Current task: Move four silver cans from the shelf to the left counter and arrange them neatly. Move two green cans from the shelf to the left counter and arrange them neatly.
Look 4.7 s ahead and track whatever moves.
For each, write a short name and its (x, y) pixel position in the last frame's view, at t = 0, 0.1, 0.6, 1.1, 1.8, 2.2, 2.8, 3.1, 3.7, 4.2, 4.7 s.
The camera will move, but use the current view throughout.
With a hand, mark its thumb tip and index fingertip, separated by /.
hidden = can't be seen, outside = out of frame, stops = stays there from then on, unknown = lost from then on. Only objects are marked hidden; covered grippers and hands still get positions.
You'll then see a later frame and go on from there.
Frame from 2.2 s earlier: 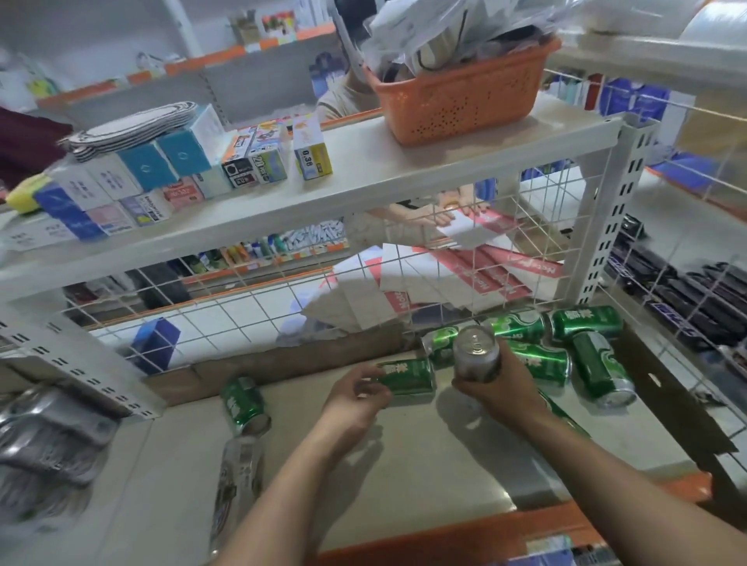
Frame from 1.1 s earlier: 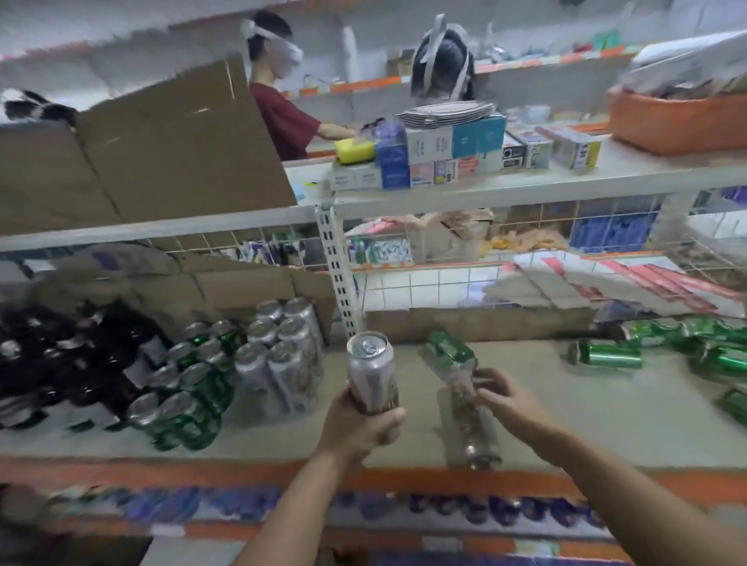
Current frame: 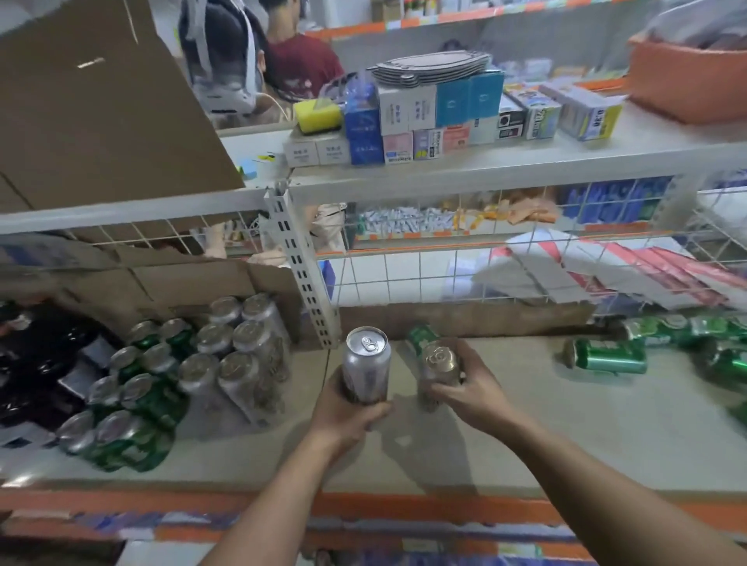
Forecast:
tall silver can: (366, 365) (363, 362) (346, 355) (258, 367) (181, 428) (192, 428) (210, 421) (215, 418) (187, 419) stops
tall silver can: (439, 373) (436, 370) (430, 365) (354, 374) (238, 446) (232, 431) (250, 423) (249, 419) (234, 420) stops
left hand: (392, 410)/(375, 381) (390, 407)/(371, 375) (385, 389)/(352, 364) (303, 397)/(280, 376) (207, 471)/(189, 433) (216, 467)/(207, 433) (223, 462)/(220, 436) (225, 460)/(223, 435) (191, 464)/(178, 435) (189, 472)/(182, 411) outside/(554, 516)
right hand: (426, 390)/(433, 351) (423, 385)/(431, 348) (408, 387)/(415, 361) (326, 390)/(346, 379) (202, 466)/(224, 446) (200, 453)/(226, 427) (231, 473)/(247, 452) (233, 468)/(246, 449) (218, 477)/(274, 414) (251, 476)/(302, 401) outside

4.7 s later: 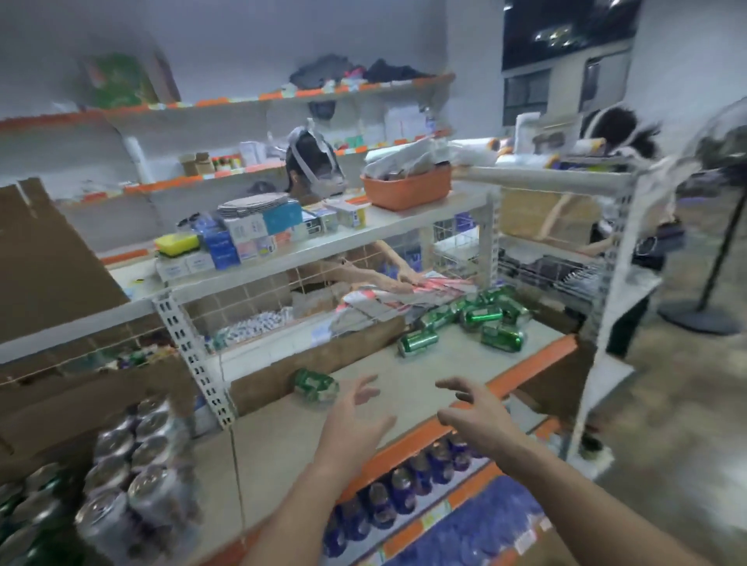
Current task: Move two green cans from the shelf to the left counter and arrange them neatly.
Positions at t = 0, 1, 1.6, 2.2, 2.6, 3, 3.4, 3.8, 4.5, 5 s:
green can: (418, 341) (418, 341) (408, 347) (389, 340) (334, 332) (264, 388) (261, 392) (267, 402) (260, 394) (260, 396)
green can: (315, 386) (315, 386) (315, 386) (315, 386) (315, 382) (315, 378) (320, 375) (327, 378) (285, 379) (286, 380)
left hand: (395, 414)/(382, 376) (374, 365)/(368, 350) (379, 359)/(372, 348) (377, 366)/(364, 349) (348, 342)/(340, 331) (291, 393)/(266, 386) (287, 392)/(264, 385) (292, 402)/(268, 398) (276, 404)/(262, 388) (277, 409)/(261, 393)
right hand: (442, 416)/(434, 384) (405, 361)/(408, 342) (410, 355)/(399, 335) (387, 348)/(383, 331) (328, 335)/(324, 324) (313, 385)/(325, 370) (315, 381)/(321, 372) (317, 394)/(320, 373) (278, 397)/(270, 379) (279, 398)/(273, 381)

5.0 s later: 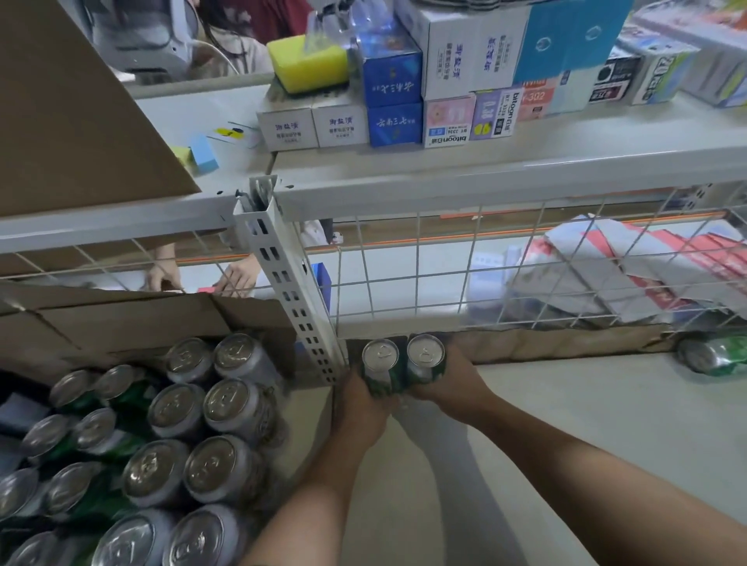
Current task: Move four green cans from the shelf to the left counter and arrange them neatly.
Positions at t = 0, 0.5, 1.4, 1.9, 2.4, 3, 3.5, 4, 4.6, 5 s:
green can: hidden hidden outside outside outside (730, 397) (462, 451) (380, 450) (389, 412) (388, 408)
green can: outside outside outside outside outside outside (530, 436) (436, 439) (438, 408) (436, 399)
left hand: (401, 401)/(384, 362) (413, 386)/(389, 358) outside outside outside outside/(743, 387) (493, 487)/(485, 461) (408, 491)/(389, 443) (419, 444)/(404, 398) (405, 441)/(405, 396)
right hand: (410, 393)/(407, 359) (450, 390)/(468, 336) outside outside outside outside (524, 451)/(537, 428) (415, 468)/(434, 424) (427, 453)/(434, 417) (425, 446)/(431, 414)

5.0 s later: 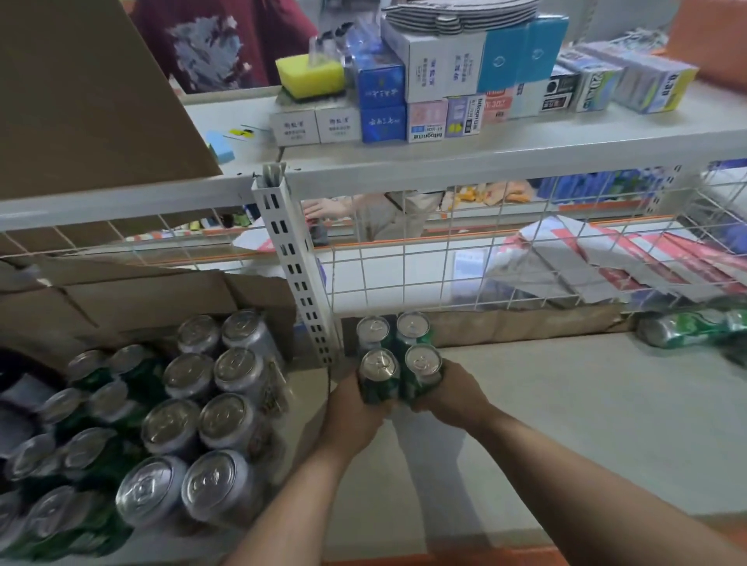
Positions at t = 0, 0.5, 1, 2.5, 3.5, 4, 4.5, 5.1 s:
green can: outside outside outside (732, 308) (620, 316) (616, 339) (544, 357) (370, 422)
green can: (683, 328) (683, 328) (683, 328) hidden (685, 332) (698, 337) (616, 343) (447, 422)
left hand: (395, 403)/(394, 357) (416, 363)/(395, 331) (650, 344)/(625, 307) outside (673, 341)/(629, 306) (663, 372)/(621, 329) (584, 382)/(549, 352) (409, 452)/(375, 409)
right hand: (413, 412)/(418, 385) (443, 400)/(461, 332) (700, 369)/(696, 314) outside/(744, 293) (694, 362)/(684, 321) (688, 372)/(687, 322) (602, 368)/(591, 327) (427, 453)/(435, 408)

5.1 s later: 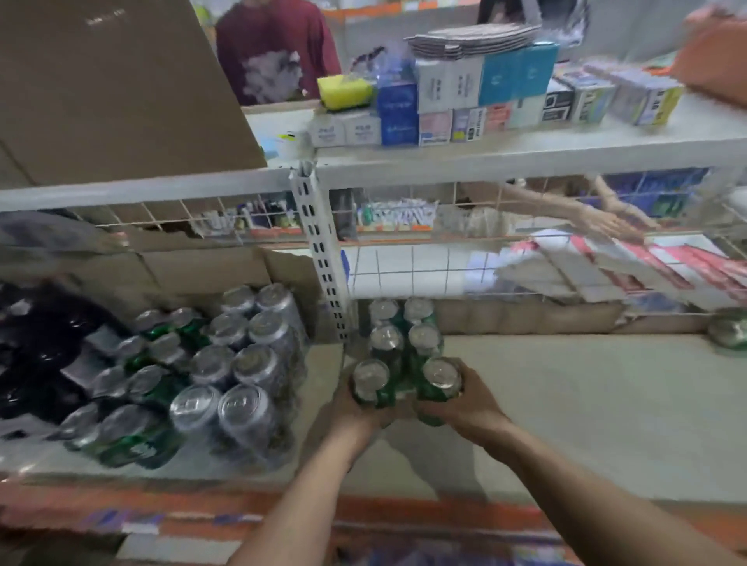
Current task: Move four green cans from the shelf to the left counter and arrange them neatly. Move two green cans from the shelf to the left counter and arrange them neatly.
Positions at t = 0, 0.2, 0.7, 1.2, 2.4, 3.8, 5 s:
green can: (372, 384) (377, 383) (391, 386) (383, 387) (390, 389) stops
left hand: (404, 411)/(378, 374) (402, 417)/(385, 377) (401, 415)/(392, 378) (390, 415)/(384, 388) (396, 368)/(374, 314) outside outside
right hand: (418, 412)/(430, 376) (407, 417)/(428, 380) (408, 417)/(417, 384) (409, 417)/(431, 384) (416, 372)/(440, 316) outside outside

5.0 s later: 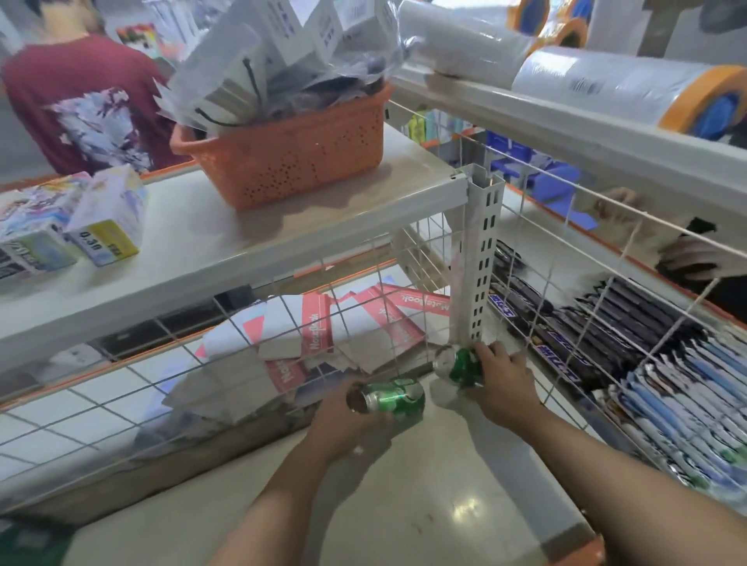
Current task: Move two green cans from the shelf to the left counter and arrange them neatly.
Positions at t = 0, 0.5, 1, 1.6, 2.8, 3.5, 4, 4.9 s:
green can: (388, 399) (361, 414) (361, 409) (361, 409) outside outside outside outside
green can: (459, 365) (424, 399) (420, 397) (421, 396) outside outside outside outside
left hand: (395, 420)/(378, 388) (387, 446)/(363, 398) (387, 434)/(370, 406) (391, 429)/(373, 399) outside outside outside outside
right hand: (457, 388)/(467, 348) (417, 433)/(423, 386) (405, 428)/(412, 387) (405, 430)/(409, 390) outside outside outside outside

